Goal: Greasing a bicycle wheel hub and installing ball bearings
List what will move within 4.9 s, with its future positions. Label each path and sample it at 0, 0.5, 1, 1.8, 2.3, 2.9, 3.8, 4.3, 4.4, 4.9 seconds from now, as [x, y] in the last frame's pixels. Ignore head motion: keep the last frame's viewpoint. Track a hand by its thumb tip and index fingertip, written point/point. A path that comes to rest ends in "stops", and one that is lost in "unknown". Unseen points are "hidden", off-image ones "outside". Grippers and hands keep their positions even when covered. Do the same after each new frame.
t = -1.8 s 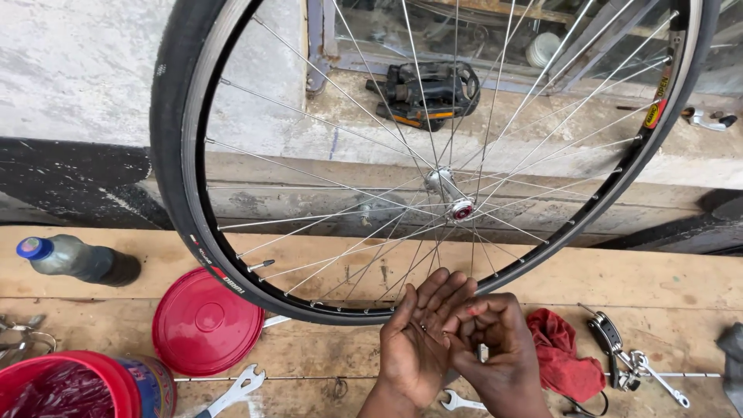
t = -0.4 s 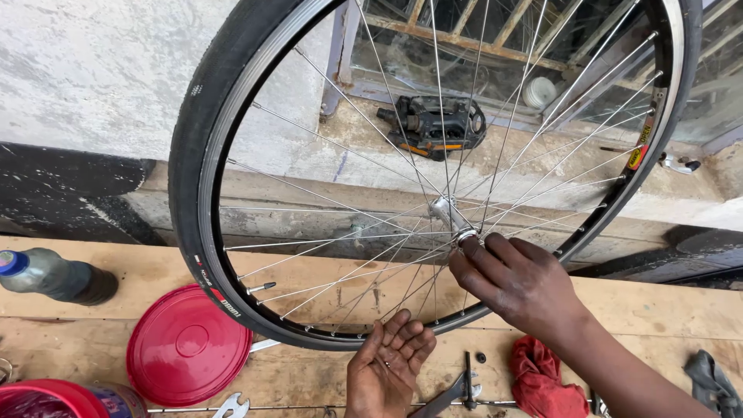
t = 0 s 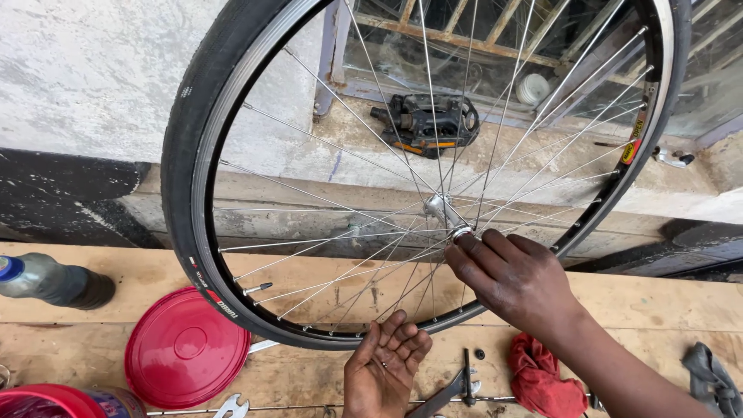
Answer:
small steel ball bearings: [383, 362] [373, 367] [377, 372] [367, 371] [368, 372] [403, 344] hidden hidden hidden hidden
left hand: [372, 325]/[402, 317] [360, 330]/[389, 320] [366, 331]/[394, 325] [356, 333]/[384, 325] [359, 334]/[387, 326] [384, 301]/[429, 287] [383, 313]/[414, 296] [396, 312]/[405, 291] [378, 290]/[383, 266] [389, 265]/[395, 248]
right hand: [462, 259]/[454, 250] [463, 287]/[471, 265] [453, 273]/[459, 242] [463, 275]/[473, 248] [434, 283]/[454, 247] [412, 351]/[401, 335] [399, 355]/[407, 358] [442, 362]/[442, 359] [453, 353]/[456, 353] [477, 338]/[481, 335]

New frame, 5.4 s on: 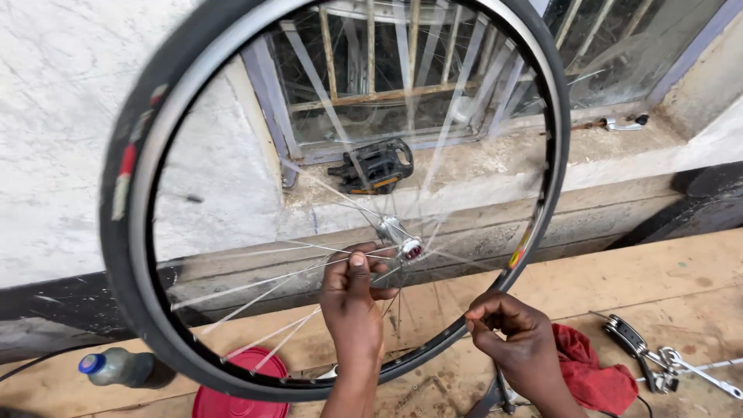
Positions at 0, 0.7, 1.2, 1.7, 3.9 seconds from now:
left hand: [358, 257]/[368, 252] [374, 237]/[388, 233] [376, 243]/[388, 234] [375, 245]/[383, 224] outside
right hand: [469, 323]/[470, 321] [434, 262]/[437, 260] [426, 254]/[429, 253] [435, 256]/[445, 260] [445, 378]/[434, 351]

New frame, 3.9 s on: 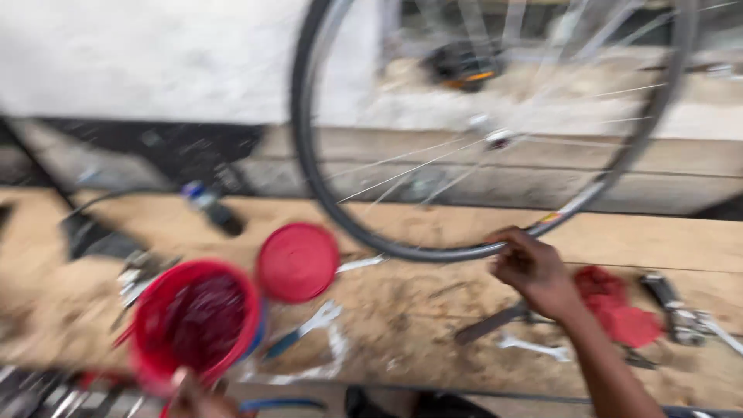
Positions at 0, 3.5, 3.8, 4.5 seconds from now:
right hand: [489, 268]/[486, 244] [495, 184]/[512, 146] [475, 186]/[501, 148] [544, 177]/[513, 153]

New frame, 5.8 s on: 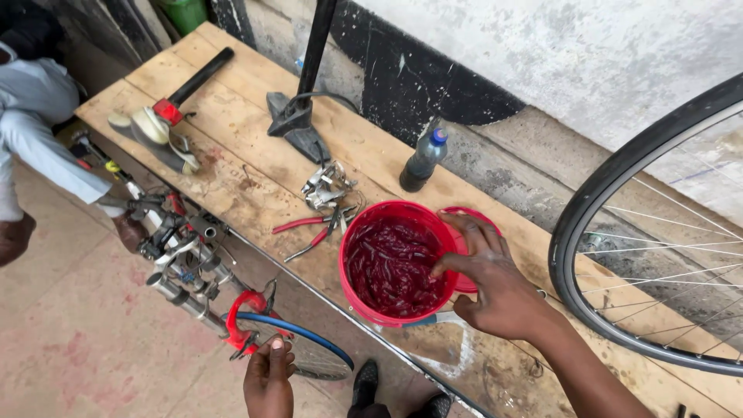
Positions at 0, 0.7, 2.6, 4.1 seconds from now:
bicycle wheel with black tire: [679, 250] [679, 250] [728, 275] outside
small pale-handled tool: [279, 341] [296, 344] hidden hidden
left hand: [276, 341]/[280, 338] [295, 344]/[300, 341] outside unknown
right hand: [462, 307]/[433, 286] [451, 348]/[432, 335] outside unknown

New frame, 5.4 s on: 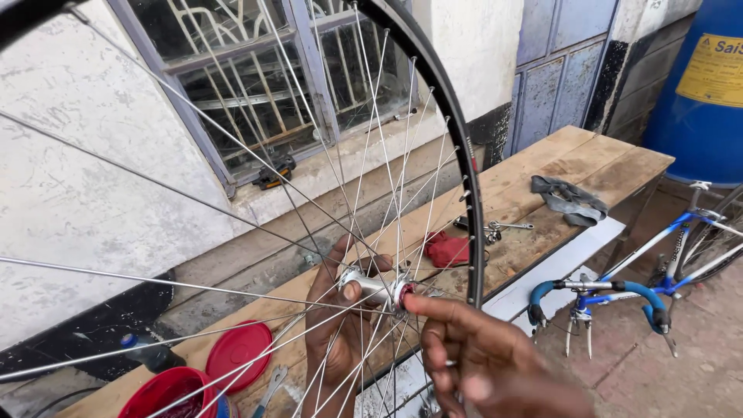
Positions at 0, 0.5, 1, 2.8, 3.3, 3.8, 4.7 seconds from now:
bicycle wheel with black tire: [374, 289] [367, 278] [373, 263] [300, 226] [296, 205] [292, 198] [294, 196]
red rag: [447, 250] [447, 250] [447, 250] [447, 250] [447, 250] [447, 250] [456, 214]
left hand: [354, 288]/[351, 242] [351, 275]/[341, 240] [366, 256]/[345, 234] [297, 225]/[296, 230] [299, 209]/[300, 220] [280, 223]/[288, 219] unknown
right hand: [470, 378]/[410, 305] [408, 334]/[405, 272] [407, 318]/[401, 256] [545, 281]/[537, 264] unknown

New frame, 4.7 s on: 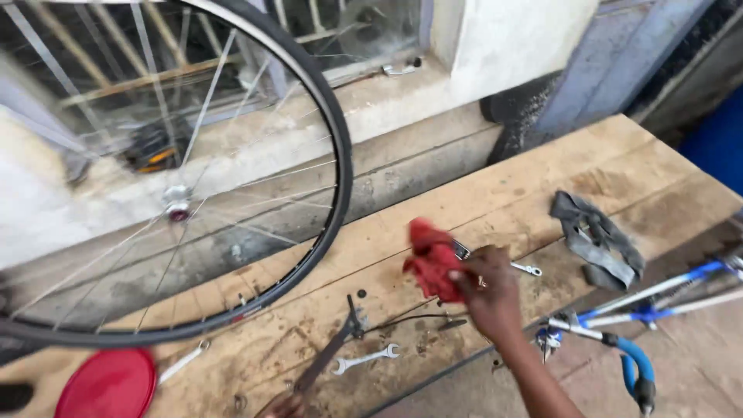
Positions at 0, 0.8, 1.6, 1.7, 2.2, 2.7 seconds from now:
red rag: [433, 262] outside outside outside outside [245, 403]
right hand: [450, 274]/[455, 271] outside outside outside outside [359, 335]/[370, 326]

